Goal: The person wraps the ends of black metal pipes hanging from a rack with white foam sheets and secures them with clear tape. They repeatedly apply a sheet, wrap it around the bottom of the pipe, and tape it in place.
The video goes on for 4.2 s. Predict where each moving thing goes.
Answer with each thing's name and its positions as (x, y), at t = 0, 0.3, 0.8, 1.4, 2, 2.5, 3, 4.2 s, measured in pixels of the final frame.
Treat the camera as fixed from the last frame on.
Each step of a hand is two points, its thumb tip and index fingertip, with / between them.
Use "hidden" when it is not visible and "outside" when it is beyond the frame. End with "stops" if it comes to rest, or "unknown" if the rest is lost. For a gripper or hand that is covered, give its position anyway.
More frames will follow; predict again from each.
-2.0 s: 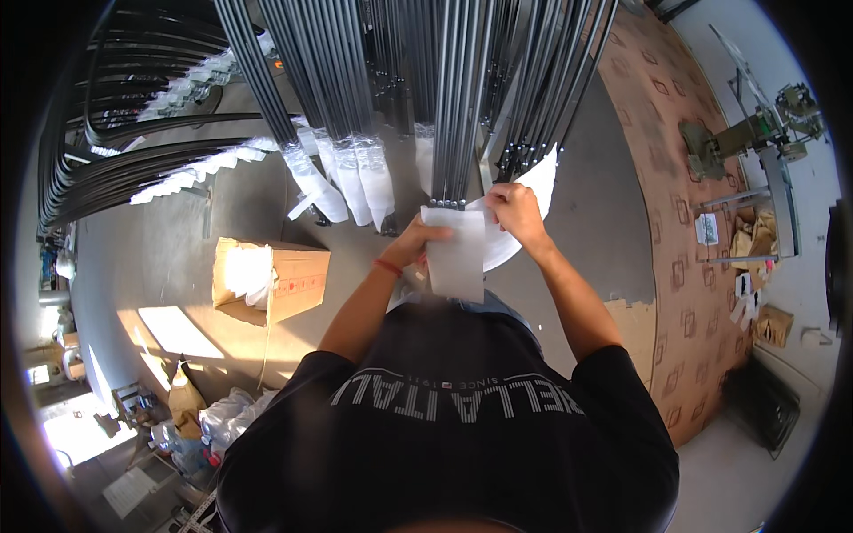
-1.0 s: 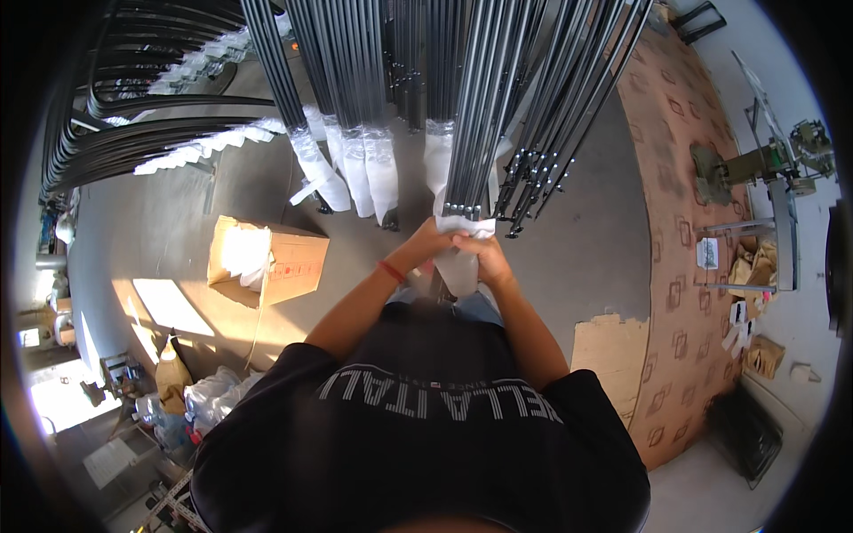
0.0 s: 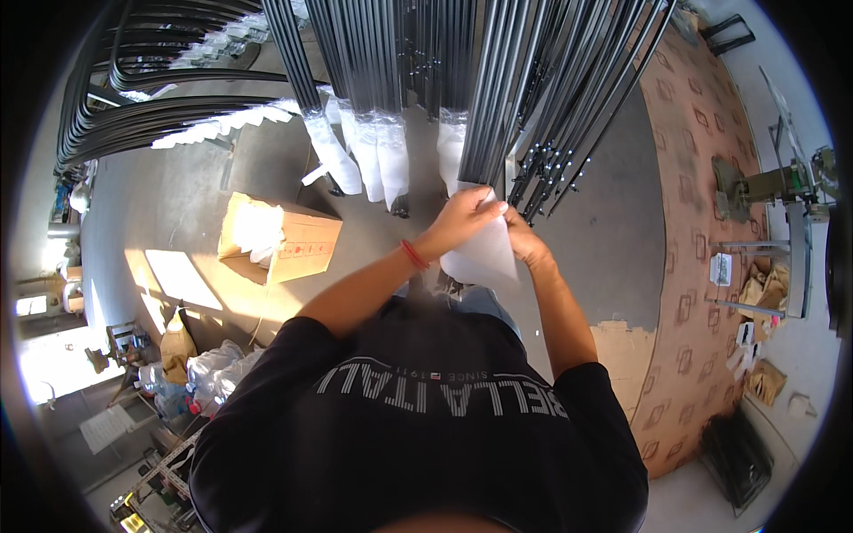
white foam sheet: (482, 248) (494, 242) (507, 249) (499, 227) (485, 224) (463, 225) (466, 226) (451, 206)
bundle of black pipes: (498, 93) (506, 106) (494, 108) (491, 101) (488, 99) (476, 98) (465, 112) (471, 86)
left hand: (499, 207)/(495, 212) (479, 194)/(486, 203) (509, 205)/(514, 213) (515, 219)/(518, 180) (463, 190)/(477, 191) (452, 192)/(451, 176) (453, 193)/(461, 190) (440, 176)/(434, 167)
right hand: (479, 226)/(472, 209) (505, 230)/(499, 210) (522, 226)/(508, 215) (534, 223)/(513, 214) (514, 209)/(506, 216) (451, 200)/(439, 205) (448, 211)/(440, 215) (528, 271)/(504, 252)

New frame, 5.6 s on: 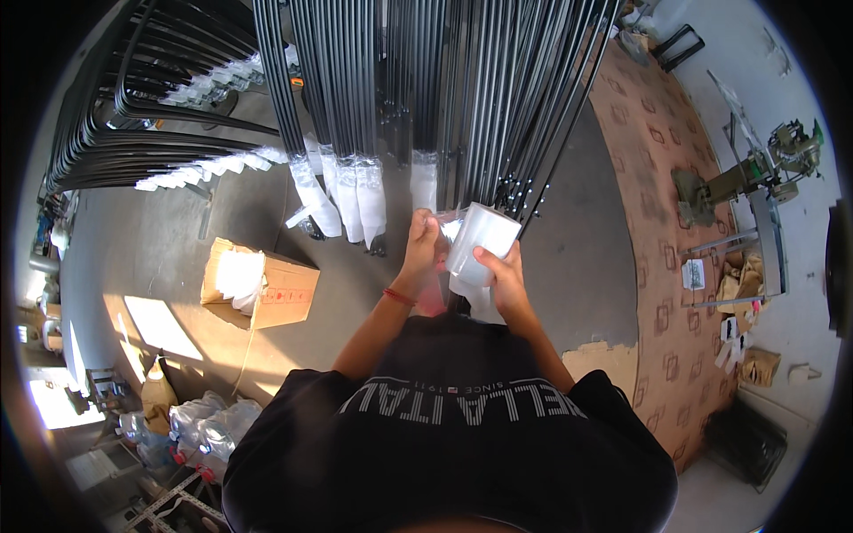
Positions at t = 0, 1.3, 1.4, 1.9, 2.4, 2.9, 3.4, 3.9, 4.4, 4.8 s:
white foam sheet: (471, 282) (502, 268) (505, 272) (499, 269) (483, 271) (472, 266) (468, 270) (480, 256) (494, 241) (506, 258)
bundle of black pipes: (490, 104) (510, 109) (513, 111) (501, 129) (486, 128) (476, 126) (478, 115) (491, 114) (491, 114) (510, 131)
roll of clear tape film: (482, 244) (531, 234) (532, 234) (547, 227) (429, 201) (420, 220) (412, 231) (496, 251) (525, 255) (539, 229)
left hand: (431, 217)/(438, 221) (486, 201)/(497, 205) (488, 216)/(502, 221) (489, 218)/(493, 225) (458, 225)/(478, 232) (436, 239)/(413, 216) (428, 252)/(407, 215) (497, 295)/(478, 223) (489, 187)/(487, 175) (503, 178)/(522, 195)
right hand: (480, 250)/(491, 231) (537, 238)/(532, 218) (541, 237)/(533, 217) (543, 224)/(557, 205) (452, 196)/(441, 191) (441, 196)/(424, 195) (459, 218)/(446, 207) (518, 250)/(520, 235) (522, 262)/(536, 234) (547, 222)/(538, 220)

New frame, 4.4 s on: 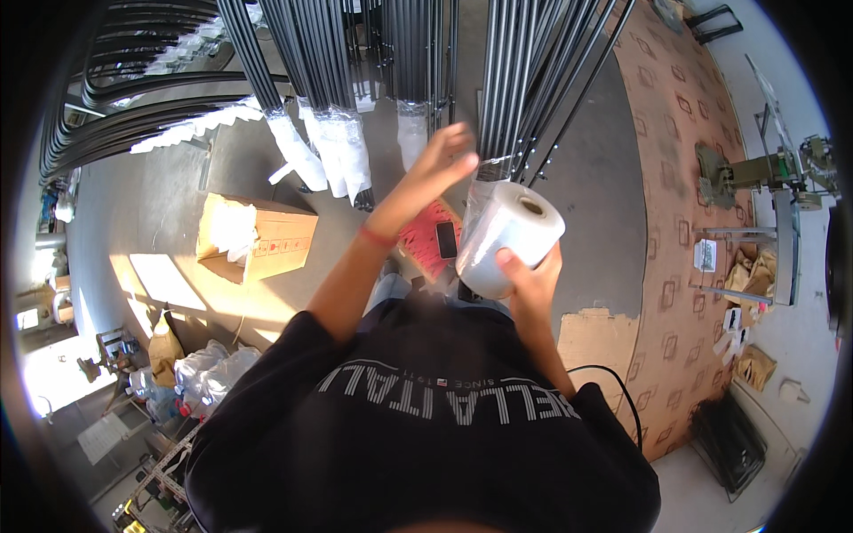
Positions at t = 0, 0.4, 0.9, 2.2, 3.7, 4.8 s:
white foam sheet: (475, 220) (489, 240) (449, 235) (446, 193) (482, 231) (472, 236)
bundle of black pipes: (508, 83) (506, 86) (472, 86) (470, 69) (505, 89) (489, 84)
roll of clear tape film: (510, 240) (541, 196) (390, 224) (447, 251) (526, 219) (521, 226)
left hand: (474, 154)/(476, 136) (494, 143)/(519, 162) (413, 167)/(421, 122) (449, 291)/(442, 214) (492, 213)/(501, 180) (490, 196)/(493, 193)
right hand: (502, 251)/(528, 213) (550, 190)/(542, 185) (401, 182)/(388, 183) (440, 190)/(436, 182) (500, 229)/(561, 213) (530, 229)/(526, 218)

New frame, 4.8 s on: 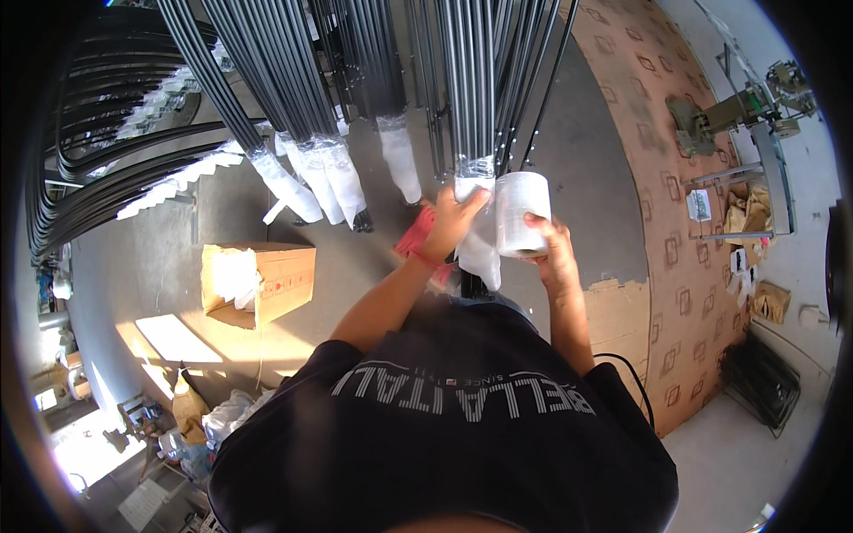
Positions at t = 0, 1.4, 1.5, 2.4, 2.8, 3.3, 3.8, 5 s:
white foam sheet: (477, 233) (437, 154) stops
bundle of black pipes: (471, 83) (333, 36) stops
roll of clear tape film: (522, 213) (450, 263) (443, 266) (425, 247) hidden hidden hidden (428, 245)
white foam sheet: hidden hidden hidden hidden hidden (259, 282) (248, 268) outside
left hand: (488, 191)/(489, 187) (438, 256)/(433, 246) (441, 260)/(429, 252) (431, 259)/(433, 258) (348, 271)/(352, 266) (255, 287)/(249, 282) (262, 286)/(261, 283) outside
right hand: (533, 215)/(525, 205) (454, 239)/(446, 249) (446, 246)/(440, 255) (428, 256)/(426, 265) (360, 260)/(363, 269) (289, 294)/(295, 298) (257, 292)/(257, 282) unknown

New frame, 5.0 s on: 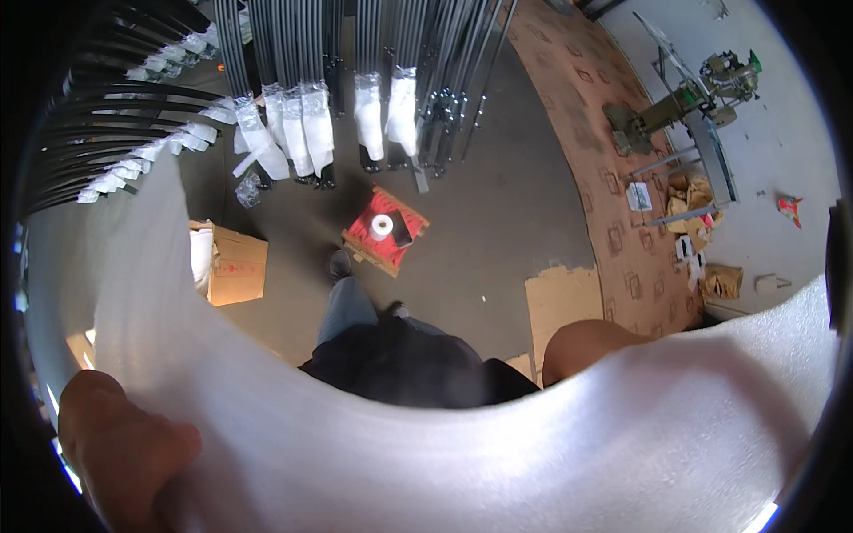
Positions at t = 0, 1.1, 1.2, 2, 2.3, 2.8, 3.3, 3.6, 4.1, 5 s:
white foam sheet: (403, 113) (403, 113) (403, 113) (403, 113) (355, 92) (316, 34) (284, 12) (374, 37) stops
bundle of black pipes: (409, 33) (409, 33) (409, 33) outside outside outside outside outside stops
white foam sheet: (453, 460) (393, 190) (397, 188) (392, 69) (350, 11) outside outside (435, 9) (496, 14) (428, 8)
loose bunch of black pipes: (460, 73) (460, 73) (460, 73) (460, 73) (460, 73) (460, 73) (460, 73) (460, 73) outside outside
foam-tipped bundle of black pipes: (368, 60) (368, 60) (368, 60) (368, 60) (368, 60) hidden outside outside stops
left hand: (246, 501)/(167, 440) (392, 125)/(395, 124) (396, 117)/(400, 115) outside outside outside unknown

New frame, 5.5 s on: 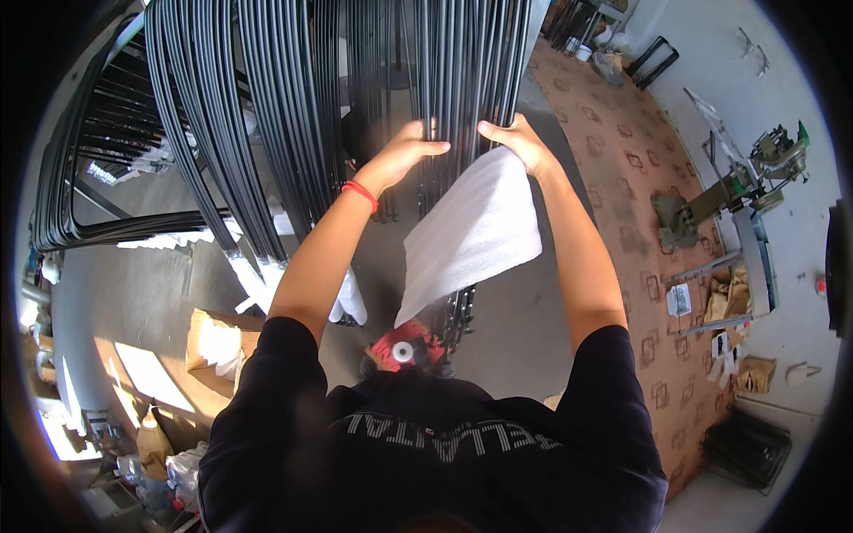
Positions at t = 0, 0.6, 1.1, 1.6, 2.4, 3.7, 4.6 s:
white foam sheet: (473, 233) (445, 256) (422, 265) (419, 299) (426, 315) (433, 361) (414, 343)
loose bunch of black pipes: (467, 127) (469, 140) (454, 120) (443, 119) (436, 182) (443, 248) (443, 229)
left hand: (448, 145)/(451, 135) (441, 157)/(450, 140) (423, 177)/(420, 187) (410, 188)/(398, 193) (425, 200)/(403, 200) (390, 315)/(398, 315) (414, 284)/(425, 281)
right hand: (478, 124)/(478, 120) (470, 167)/(488, 163) (469, 188)/(476, 190) (432, 220)/(439, 221) (440, 231)/(440, 236) (449, 305)/(445, 295) (435, 288)/(449, 282)

